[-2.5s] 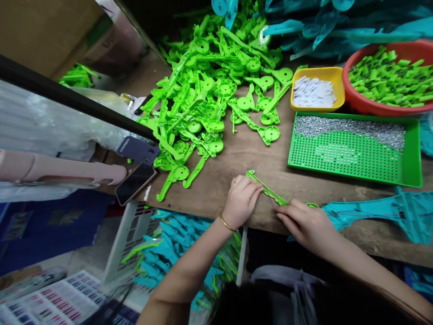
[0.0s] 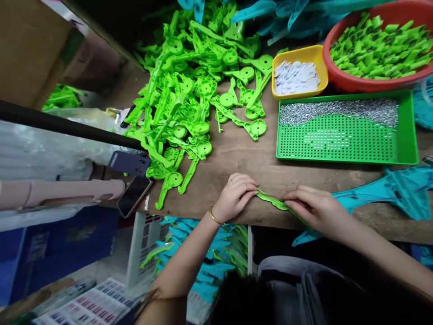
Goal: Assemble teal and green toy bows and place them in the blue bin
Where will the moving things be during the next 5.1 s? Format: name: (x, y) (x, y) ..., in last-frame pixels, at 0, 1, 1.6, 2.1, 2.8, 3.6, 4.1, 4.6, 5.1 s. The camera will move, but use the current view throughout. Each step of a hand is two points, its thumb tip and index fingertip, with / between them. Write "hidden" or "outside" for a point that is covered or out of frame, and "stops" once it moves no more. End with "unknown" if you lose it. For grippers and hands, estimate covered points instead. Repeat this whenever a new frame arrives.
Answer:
left hand: (256, 192)/(258, 192) (253, 196)/(260, 196) (255, 194)/(257, 193) (254, 194)/(259, 192) (254, 194)/(259, 193) (261, 203)/(266, 196) (267, 200)/(271, 200) stops
right hand: (289, 203)/(283, 202) (289, 202)/(282, 203) (288, 202)/(282, 201) (289, 202)/(283, 202) (290, 203)/(284, 203) (289, 207)/(284, 208) (282, 210)/(279, 207) (288, 204)/(289, 210) (287, 205)/(289, 208)

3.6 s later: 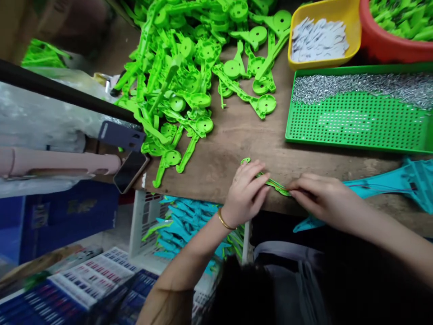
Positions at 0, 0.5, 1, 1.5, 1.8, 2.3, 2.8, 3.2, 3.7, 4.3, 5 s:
thin black bow string: (276, 183) (275, 185) (279, 185) (278, 186) (279, 186) (280, 185) (281, 186) (286, 190) (299, 193) (298, 194) (302, 194)
left hand: (264, 187)/(270, 179) (270, 184)/(274, 184) (271, 180)/(272, 183) (270, 181)/(272, 183) (270, 181)/(272, 183) (269, 181)/(272, 183) (269, 182)/(272, 182) (272, 185)/(276, 184) (287, 204)/(296, 197) (285, 206)/(297, 200) (285, 198)/(292, 195)
right hand: (293, 193)/(288, 194) (287, 195)/(282, 192) (292, 190)/(293, 196) (291, 191)/(293, 194) (292, 189)/(294, 192) (289, 194)/(289, 193) (292, 197)/(289, 189) (305, 211)/(296, 203) (314, 205)/(315, 205) (318, 197)/(322, 205) (326, 200)/(324, 198)

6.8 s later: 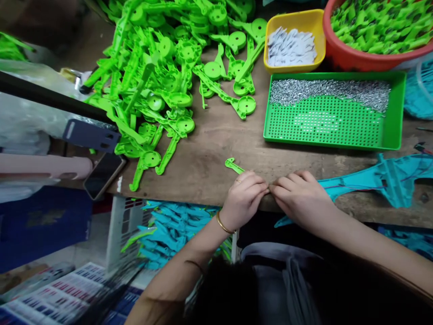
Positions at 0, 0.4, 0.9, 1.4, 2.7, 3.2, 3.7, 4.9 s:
green bow limb half with open channel: (264, 187) (263, 186) (262, 187) (264, 187) (265, 187) (265, 187) (268, 188) (273, 182)
teal bow body: (395, 175) (395, 175) (395, 175) (395, 175) (395, 175) (395, 175) (395, 175) (409, 175)
thin black bow string: hidden hidden (269, 188) (278, 191) (281, 190) (282, 189) (284, 190) (307, 191)
left hand: (267, 190)/(271, 190) (267, 187)/(268, 191) (262, 193)/(269, 187) (265, 202)/(273, 193) (269, 195)/(279, 196) (270, 197)/(279, 196) (273, 200)/(280, 194) (306, 211)/(304, 192)
right hand: (275, 192)/(274, 191) (274, 191)/(272, 191) (269, 188)/(273, 187) (291, 200)/(289, 192) (294, 194)/(294, 193) (297, 192)/(296, 192) (295, 191)/(295, 193) (320, 188)/(319, 189)

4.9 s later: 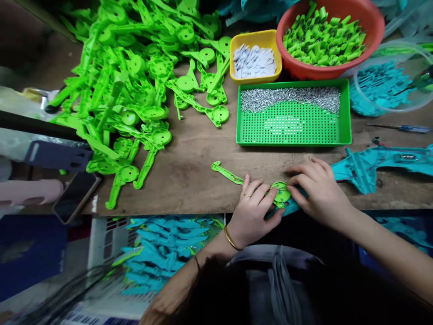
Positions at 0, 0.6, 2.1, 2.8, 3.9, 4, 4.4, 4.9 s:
green bow limb half with open channel: (250, 185) (249, 185) (252, 182) (258, 184) (259, 181) stops
teal bow body: (361, 166) (362, 166) (370, 166) (375, 166) (376, 166) (374, 166) (375, 167) (379, 166)
left hand: (281, 209)/(279, 191) (282, 209)/(280, 192) (283, 208)/(283, 192) (312, 206)/(304, 184) stops
right hand: (291, 186)/(291, 187) (298, 190)/(296, 188) (308, 179)/(308, 179) (315, 182)/(316, 184) (315, 181)/(317, 182) (313, 179)/(316, 180) (315, 178)/(316, 180) (321, 176)/(322, 177)

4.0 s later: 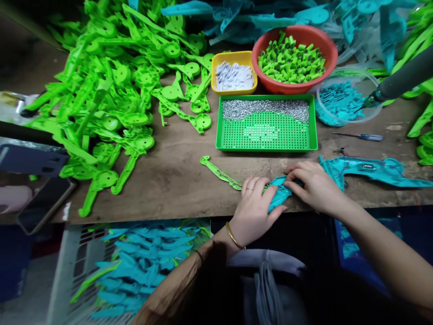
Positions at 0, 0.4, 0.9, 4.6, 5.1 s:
green bow limb half with open channel: (237, 185) (237, 185) (238, 184) (225, 189) (230, 191)
teal bow body: (334, 169) (334, 170) (337, 169) (324, 169) (324, 169)
left hand: (285, 207)/(280, 189) (283, 206)/(280, 190) (284, 205)/(280, 189) (197, 177)/(205, 165) (204, 181)/(204, 170)
right hand: (286, 183)/(289, 183) (288, 181)/(290, 184) (293, 180)/(295, 181) (363, 60)/(364, 60) unknown

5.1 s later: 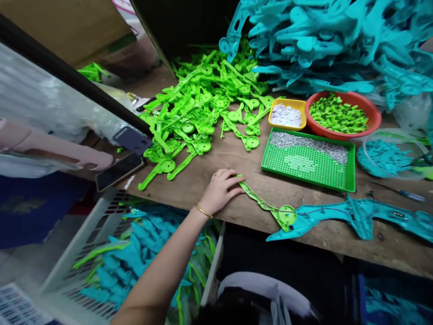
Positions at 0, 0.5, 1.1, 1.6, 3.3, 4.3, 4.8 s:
translucent curved plastic blade: hidden hidden (247, 202) (257, 203) (252, 210) (255, 207) (257, 208)
left hand: (243, 190)/(244, 180) (232, 180)/(236, 172) (236, 184)/(238, 176) (239, 185)/(239, 176) (225, 151)/(234, 145) (237, 186)/(233, 170) (240, 181)/(236, 169)

